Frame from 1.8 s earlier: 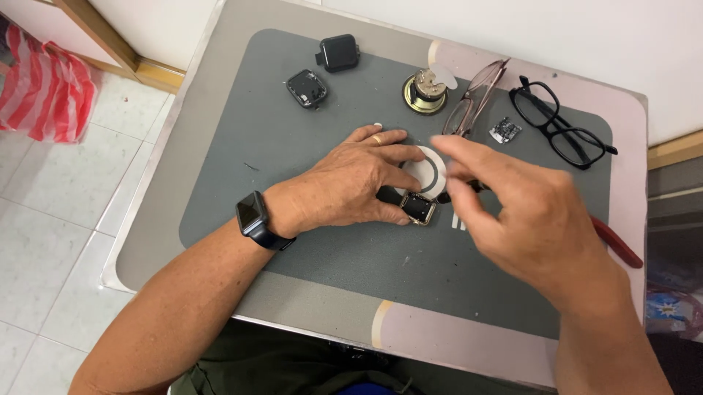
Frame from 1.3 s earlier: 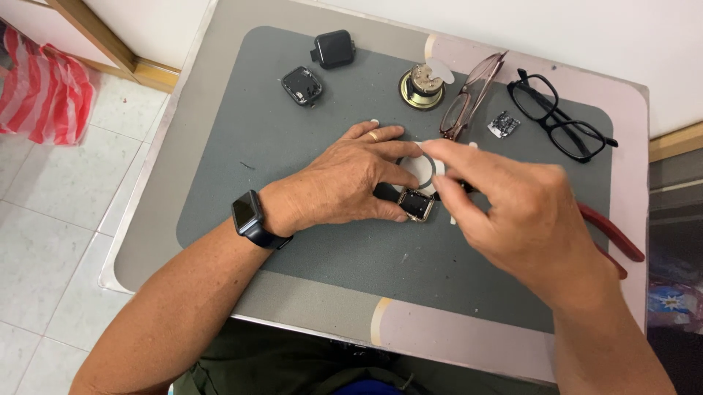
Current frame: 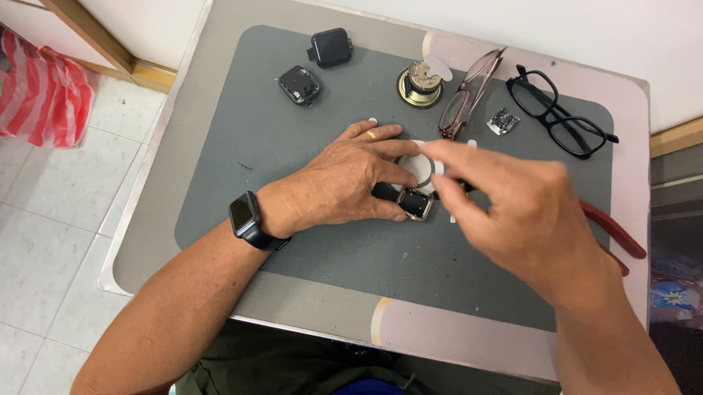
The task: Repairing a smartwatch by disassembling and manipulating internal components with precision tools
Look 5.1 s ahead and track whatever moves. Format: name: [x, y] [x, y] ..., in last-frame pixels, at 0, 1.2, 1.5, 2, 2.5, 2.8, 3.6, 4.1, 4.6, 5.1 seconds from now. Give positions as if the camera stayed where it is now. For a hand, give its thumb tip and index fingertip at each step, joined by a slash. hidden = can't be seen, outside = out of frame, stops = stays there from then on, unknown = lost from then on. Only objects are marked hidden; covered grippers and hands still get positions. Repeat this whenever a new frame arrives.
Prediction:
right hand: [440, 171]/[431, 145] [466, 179]/[430, 128] [460, 176]/[432, 125] [443, 162]/[438, 139] [461, 181]/[425, 133] [465, 183]/[428, 131] [442, 162]/[440, 134] [455, 165]/[438, 122] [451, 179]/[422, 136] [446, 168]/[429, 143]

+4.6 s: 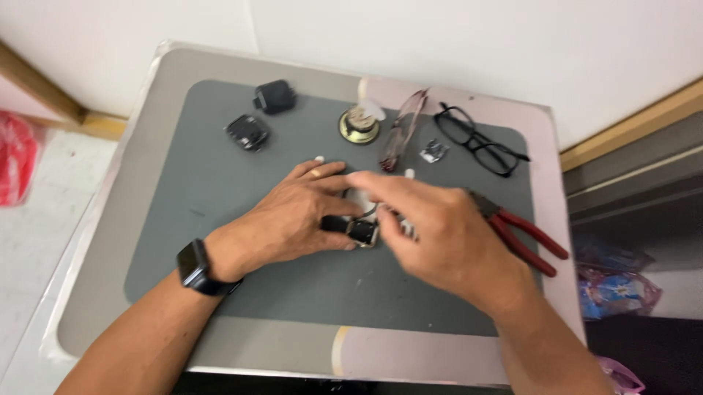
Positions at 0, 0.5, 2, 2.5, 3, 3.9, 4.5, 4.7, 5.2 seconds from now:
left hand: [351, 247]/[363, 218] [352, 249]/[372, 217] [350, 247]/[362, 212] outside outside [352, 249]/[362, 221] stops
right hand: [384, 208]/[351, 174] [379, 199]/[360, 179] [392, 210]/[362, 168] [392, 194]/[382, 188] [397, 217]/[356, 172] [399, 194]/[379, 176] [387, 204]/[376, 183] [387, 216]/[358, 183] [390, 206]/[364, 179]

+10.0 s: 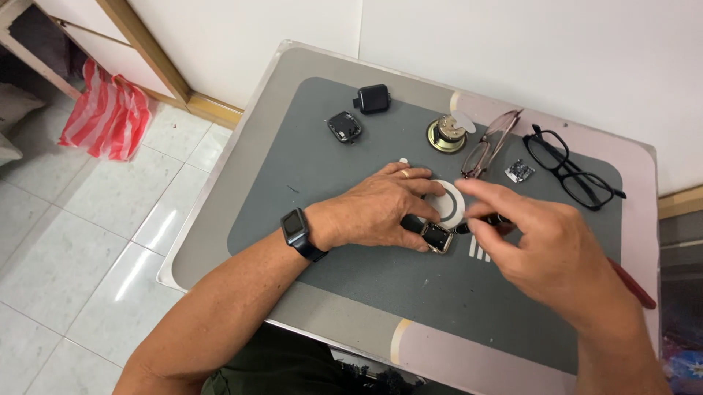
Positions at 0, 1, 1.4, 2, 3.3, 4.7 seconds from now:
right hand: [481, 222]/[463, 187] [468, 212]/[459, 188] [467, 206]/[470, 185] [468, 208]/[462, 185] [468, 211]/[459, 188] [477, 209]/[475, 189]

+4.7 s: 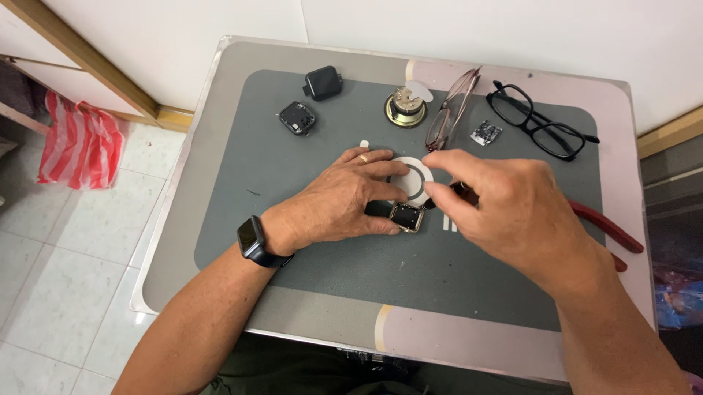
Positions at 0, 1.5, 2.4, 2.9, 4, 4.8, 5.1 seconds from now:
black precision screwdriver: [458, 191] [445, 206] [454, 197] [441, 192] [446, 191] [464, 123] [458, 115]
right hand: [434, 183]/[428, 163] [422, 201]/[397, 173] [435, 199]/[409, 173] [441, 195]/[412, 149] [439, 195]/[419, 151] [464, 115]/[487, 83] [463, 108]/[477, 78]

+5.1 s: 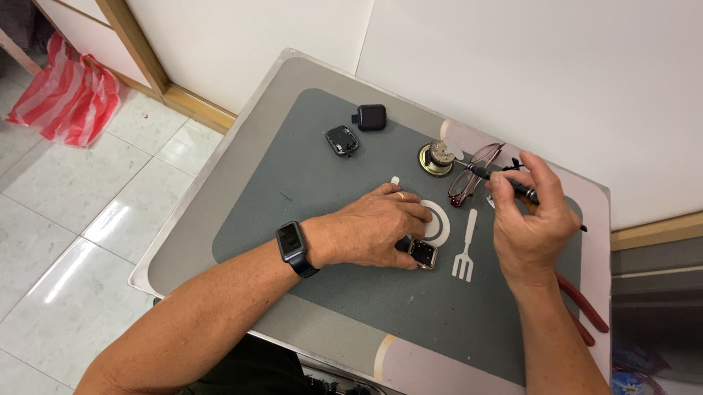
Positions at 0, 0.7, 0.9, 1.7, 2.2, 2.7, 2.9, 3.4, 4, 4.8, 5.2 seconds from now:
black precision screwdriver: [498, 180] [487, 180] [492, 181] [492, 180] [492, 181] [498, 199] [496, 201] [488, 203] [504, 207] [500, 215] [479, 217]
left hand: [418, 267]/[416, 245] [418, 270]/[421, 243] [417, 270]/[421, 242] [416, 268]/[427, 239] [417, 269]/[426, 238] [425, 246]/[429, 219] [425, 225]/[432, 204] [434, 219]/[434, 202] [434, 207]/[434, 204] [431, 210]/[431, 205] [424, 205]/[423, 204]
right hand: [502, 175]/[523, 155] [486, 173]/[509, 155] [493, 176]/[516, 157] [494, 173]/[518, 154] [492, 175]/[514, 155] [505, 183]/[521, 161] [507, 183]/[520, 161] [500, 183]/[510, 164] [520, 187]/[538, 161] [511, 197]/[535, 174] [478, 213]/[508, 180]

